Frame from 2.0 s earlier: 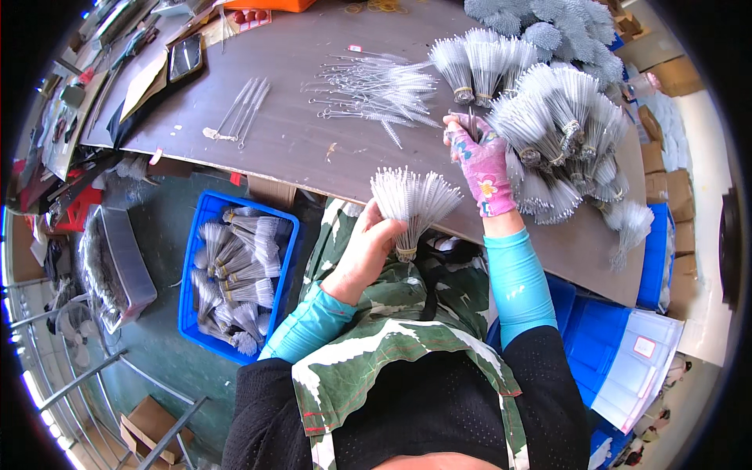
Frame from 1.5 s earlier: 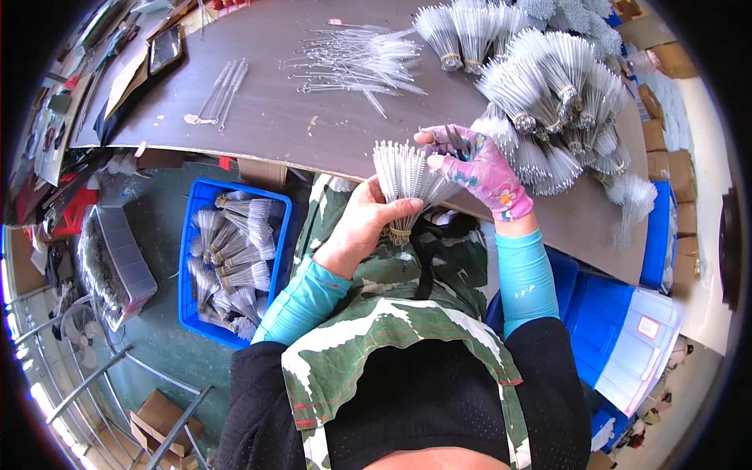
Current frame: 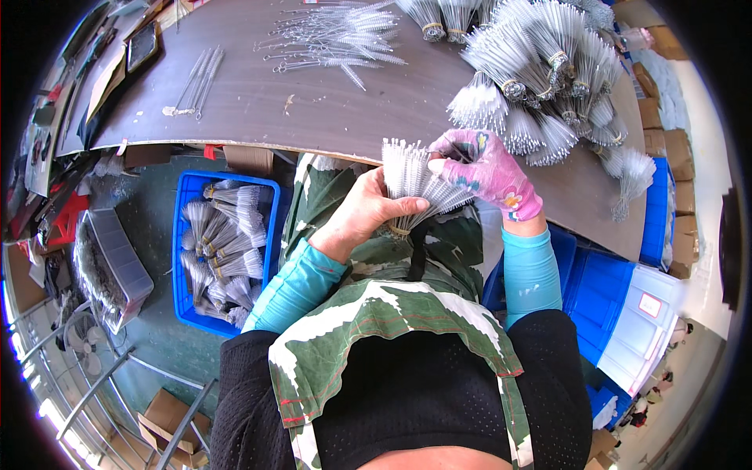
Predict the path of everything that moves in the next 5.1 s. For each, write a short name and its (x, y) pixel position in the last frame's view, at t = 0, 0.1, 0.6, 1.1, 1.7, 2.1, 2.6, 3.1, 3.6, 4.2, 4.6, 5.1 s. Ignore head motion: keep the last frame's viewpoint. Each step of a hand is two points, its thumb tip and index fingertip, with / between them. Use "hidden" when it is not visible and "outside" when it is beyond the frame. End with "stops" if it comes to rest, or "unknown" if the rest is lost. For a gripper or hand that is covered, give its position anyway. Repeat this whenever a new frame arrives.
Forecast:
banded bundle of white straw brushes: (417, 186) (417, 186) (416, 184) (422, 188) (422, 180) (421, 178) (420, 175) (415, 172) (395, 180) (391, 135) (398, 141) (420, 154)
teal-handled thread snips: (458, 152) (459, 156) (444, 147) (454, 150) (454, 145) (454, 142) (442, 132) (435, 142) (469, 144) (473, 181) (474, 201) (474, 220)
left hand: (426, 204)/(423, 175) (425, 205)/(423, 173) (422, 203)/(425, 170) (423, 211)/(429, 180) (420, 194)/(423, 170) (421, 187)/(420, 167) (416, 184)/(420, 161) (421, 190)/(416, 171) (387, 193)/(420, 198) (409, 163)/(394, 131) (414, 173)/(406, 144) (426, 184)/(424, 162)
right hand: (436, 168)/(433, 158) (440, 173)/(432, 158) (429, 157)/(428, 153) (437, 168)/(430, 157) (440, 153)/(429, 140) (433, 158)/(431, 149) (427, 145)/(421, 135) (414, 162)/(409, 145) (441, 159)/(426, 132) (435, 143)/(443, 135) (446, 152)/(458, 144) (488, 174)/(480, 163)

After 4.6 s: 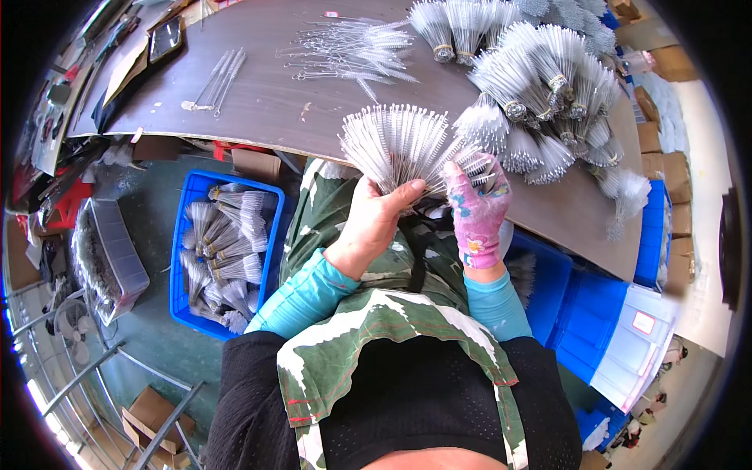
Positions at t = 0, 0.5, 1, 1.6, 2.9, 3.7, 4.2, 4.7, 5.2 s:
banded bundle of white straw brushes: (405, 153) (425, 166) (438, 179) (443, 190) (444, 214) (444, 219) (463, 206) (458, 218) (439, 154)
teal-handled thread snips: (474, 211) (474, 231) hidden hidden hidden hidden hidden hidden hidden
left hand: (419, 184)/(413, 157) (430, 195)/(428, 175) (441, 206)/(439, 192) (432, 198)/(438, 183) (428, 202)/(438, 198) (423, 205)/(442, 204) (435, 206)/(456, 201) (461, 255)/(465, 223) (456, 180)/(464, 153)
right hand: (450, 166)/(461, 159) (488, 187)/(481, 178) (494, 167)/(489, 155) (492, 204)/(496, 181) (472, 205)/(470, 192) (485, 201)/(480, 191) (522, 214)/(509, 182) (497, 187)/(496, 169) (463, 149)/(479, 123)

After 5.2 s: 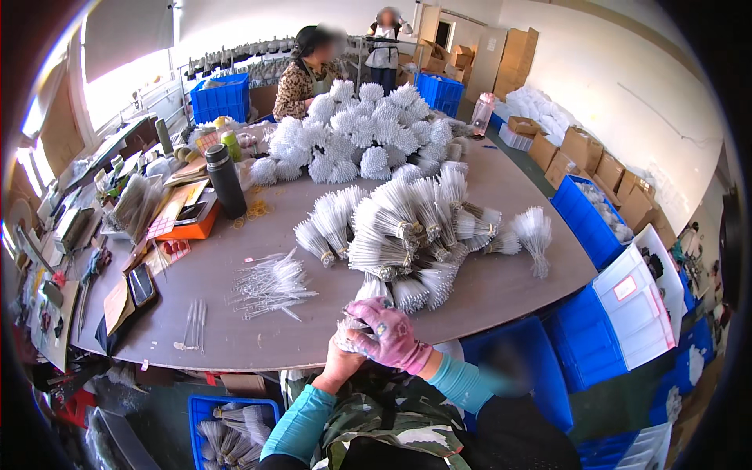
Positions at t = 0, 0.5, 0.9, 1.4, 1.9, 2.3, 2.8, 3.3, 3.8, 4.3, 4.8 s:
banded bundle of white straw brushes: (350, 336) (360, 341) (354, 340) (356, 345) (354, 341) (355, 344) (354, 343) (357, 345) (359, 328) (365, 336) (364, 343)
left hand: (377, 343)/(372, 323) (378, 348)/(374, 329) (379, 346)/(370, 324) (376, 352)/(367, 324) (374, 349)/(366, 323) (378, 352)/(370, 329) (378, 350)/(371, 330) (382, 351)/(375, 331) (382, 344)/(369, 325) (290, 421)/(292, 415) (284, 422)/(284, 417)
right hand: (354, 328)/(356, 306) (329, 310)/(333, 304) (319, 316)/(324, 312) (310, 323)/(317, 315) (313, 320)/(318, 312) (312, 321)/(316, 314) (311, 323)/(317, 315) (313, 321)/(318, 313) (382, 338)/(374, 306) (372, 325)/(370, 322) (371, 328)/(369, 327)

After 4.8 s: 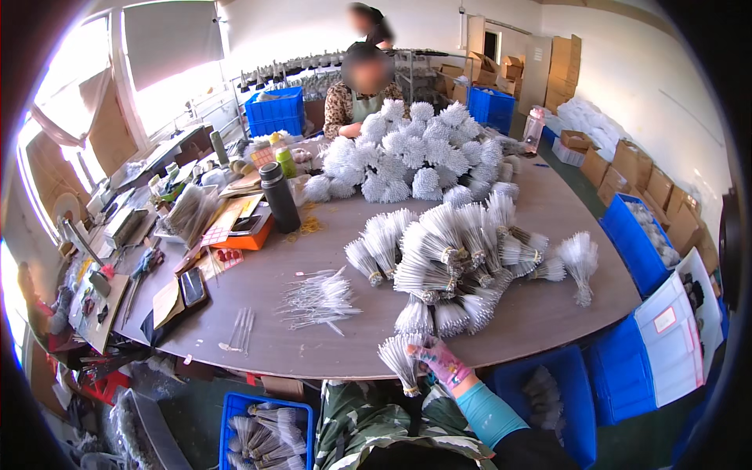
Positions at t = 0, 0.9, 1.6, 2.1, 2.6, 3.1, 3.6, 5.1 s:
banded bundle of white straw brushes: (402, 361) (413, 368) (560, 447) (501, 456) hidden hidden hidden hidden
left hand: (315, 425)/(317, 421) (304, 466)/(304, 461) (373, 437)/(382, 430) (450, 380)/(469, 368) (446, 389)/(467, 374) (464, 394)/(483, 375) (451, 372)/(458, 358) (255, 337)/(249, 331)
right hand: (410, 347)/(409, 345) (427, 354)/(424, 352) (582, 445)/(573, 444) (514, 451)/(508, 453) (506, 388)/(507, 389) (501, 355)/(495, 358) (526, 386)/(520, 392) (326, 266)/(328, 255)

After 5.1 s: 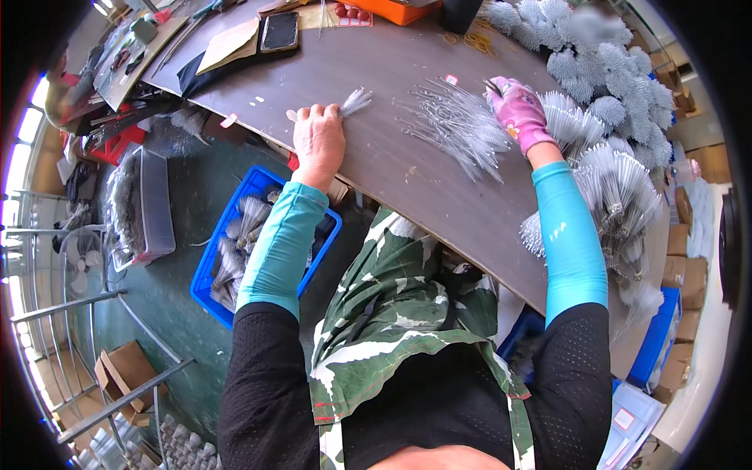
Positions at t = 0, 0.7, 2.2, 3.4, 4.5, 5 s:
small bunch of loose straw brushes: (350, 106) (492, 244) (488, 244) (480, 246) (474, 241) (360, 118)
teal-handled thread snips: hidden (489, 206) (517, 273) (503, 285) (507, 282) (522, 276)
left hand: (343, 116)/(338, 106) (473, 252)/(483, 260) (476, 258)/(479, 258) (473, 264)/(476, 259) (470, 254)/(475, 260) (357, 137)/(351, 136)
right hand: (489, 93)/(495, 84) (480, 178)/(462, 187) (506, 251)/(509, 238) (504, 259)/(504, 249) (506, 256)/(507, 245) (526, 251)/(523, 243)

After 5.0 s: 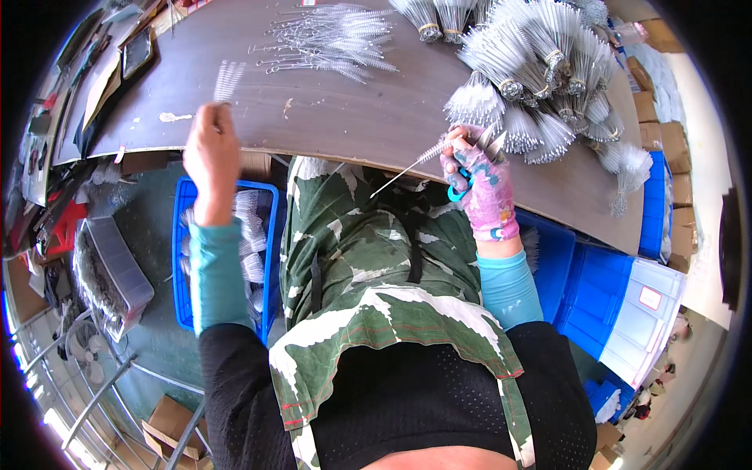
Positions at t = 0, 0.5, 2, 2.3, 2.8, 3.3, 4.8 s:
small bunch of loose straw brushes: (226, 89) (201, 95) stops
single straw brush: (411, 167) (401, 168) (408, 190) (404, 187) (404, 188) (400, 187) (384, 208)
teal-handled thread snips: (468, 172) (449, 182) (438, 199) (436, 198) (434, 198) (444, 232) (507, 225)
left hand: (228, 109)/(224, 111) (216, 99)/(207, 84) (403, 200)/(395, 175) (395, 196)/(385, 168) (402, 196)/(395, 173) (400, 194)/(398, 184) (375, 215)/(380, 210)
right hand: (460, 140)/(454, 134) (446, 149)/(441, 137) (437, 164)/(434, 156) (435, 166)/(430, 159) (433, 169)/(429, 161) (436, 184)/(419, 194) (541, 164)/(522, 166)

